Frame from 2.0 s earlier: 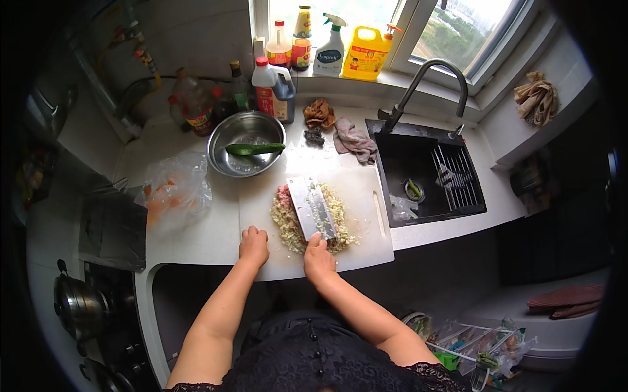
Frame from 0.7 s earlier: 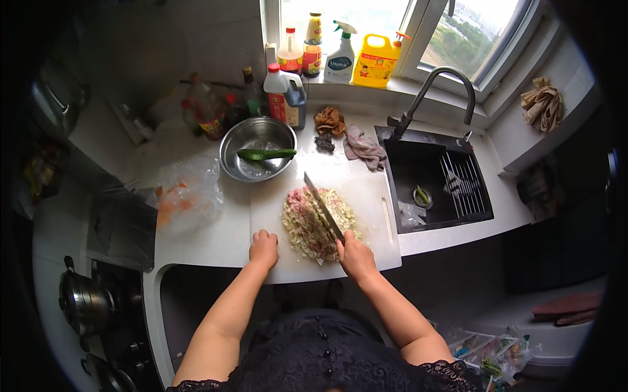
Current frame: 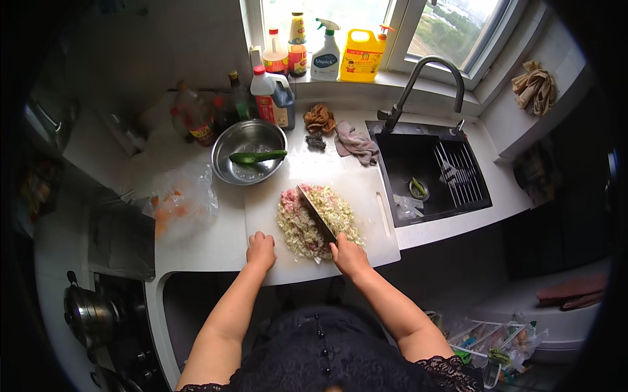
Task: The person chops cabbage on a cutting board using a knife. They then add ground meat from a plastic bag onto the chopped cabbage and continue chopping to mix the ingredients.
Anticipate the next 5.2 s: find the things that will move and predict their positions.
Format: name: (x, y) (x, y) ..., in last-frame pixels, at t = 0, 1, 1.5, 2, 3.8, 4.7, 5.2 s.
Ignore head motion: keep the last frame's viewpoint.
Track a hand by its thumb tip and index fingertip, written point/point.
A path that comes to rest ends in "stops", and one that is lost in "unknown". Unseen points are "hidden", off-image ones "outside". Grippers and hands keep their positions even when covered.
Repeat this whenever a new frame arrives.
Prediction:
steel cleaver: (317, 216) (318, 209) (329, 208) (344, 200) (316, 276) (316, 215) (333, 189)
left hand: (273, 254)/(270, 243) (273, 255)/(271, 245) (274, 253)/(271, 245) (271, 256)/(269, 246) (256, 259)/(253, 258) (281, 263)/(274, 260) (281, 262)/(274, 260)
right hand: (332, 244)/(341, 242) (333, 240)/(342, 238) (345, 237)/(354, 234) (359, 229)/(368, 228) (357, 286)/(354, 279) (345, 227)/(350, 226) (357, 217)/(361, 218)

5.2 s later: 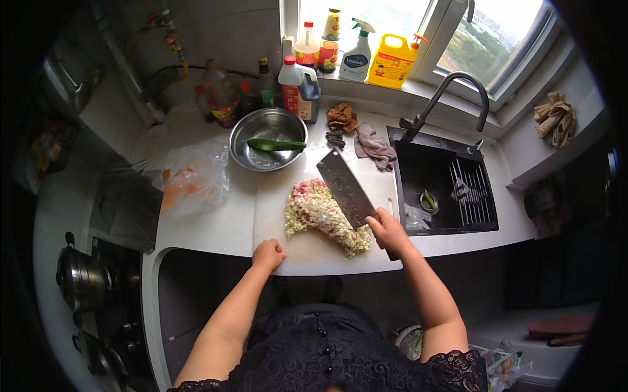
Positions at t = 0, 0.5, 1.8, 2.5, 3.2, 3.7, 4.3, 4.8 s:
steel cleaver: (347, 189) (323, 207) (340, 206) (341, 208) (318, 198) (312, 189) (335, 205) (338, 205)
left hand: (284, 254)/(277, 251) (284, 256)/(278, 253) (283, 255)/(276, 253) (284, 255)/(277, 253) (332, 238)/(333, 246) (307, 233)/(300, 227) (311, 231)/(303, 232) (315, 231)/(308, 230)
right hand: (367, 221)/(371, 222) (337, 240)/(347, 238) (351, 233)/(360, 231) (352, 236)/(361, 236) (326, 254)/(337, 229) (322, 270)/(350, 234) (376, 254)/(387, 244) (373, 257)/(377, 257)

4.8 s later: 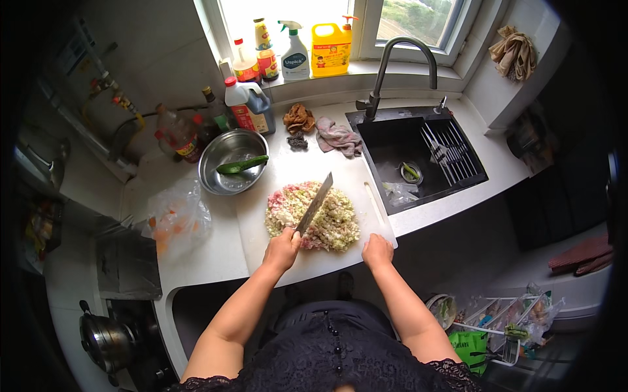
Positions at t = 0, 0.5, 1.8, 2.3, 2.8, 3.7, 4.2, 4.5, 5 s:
steel cleaver: (314, 204) (311, 210) (302, 199) (321, 205) (325, 212) (328, 217) (298, 199) (293, 203) (261, 192)
left hand: (299, 235)/(293, 236) (295, 236)/(288, 239) (289, 229)/(281, 233) (304, 235)/(296, 239) (305, 237)/(298, 239) (309, 242)/(301, 243) (281, 232)/(275, 235) (277, 234)/(270, 238) (247, 220)/(243, 225)

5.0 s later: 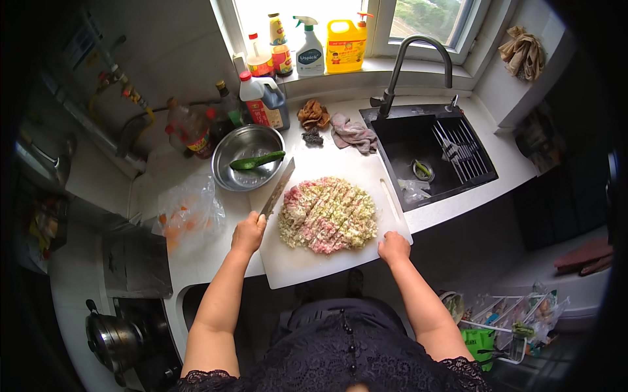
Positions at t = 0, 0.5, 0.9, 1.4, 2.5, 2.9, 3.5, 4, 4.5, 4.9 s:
steel cleaver: (278, 188) (290, 191) (321, 203) (332, 199) (314, 202) (328, 207) (334, 203) (336, 192) (340, 191) (365, 174)
left hand: (264, 216)/(259, 221) (272, 208)/(266, 217) (298, 224)/(289, 224) (320, 237)/(313, 234) (294, 267)/(290, 266) (297, 269)/(290, 267) (293, 265)/(290, 266) (293, 267)/(288, 268) (292, 269)/(287, 269) (293, 274)/(286, 271)
right hand: (381, 243)/(387, 241) (380, 244)/(387, 239) (379, 244)/(386, 239) (369, 237)/(373, 234) (338, 232)/(348, 229) (345, 230)/(356, 228) (352, 226)/(362, 223) (356, 222)/(366, 219) (363, 213)/(372, 211) (389, 184)/(394, 189)

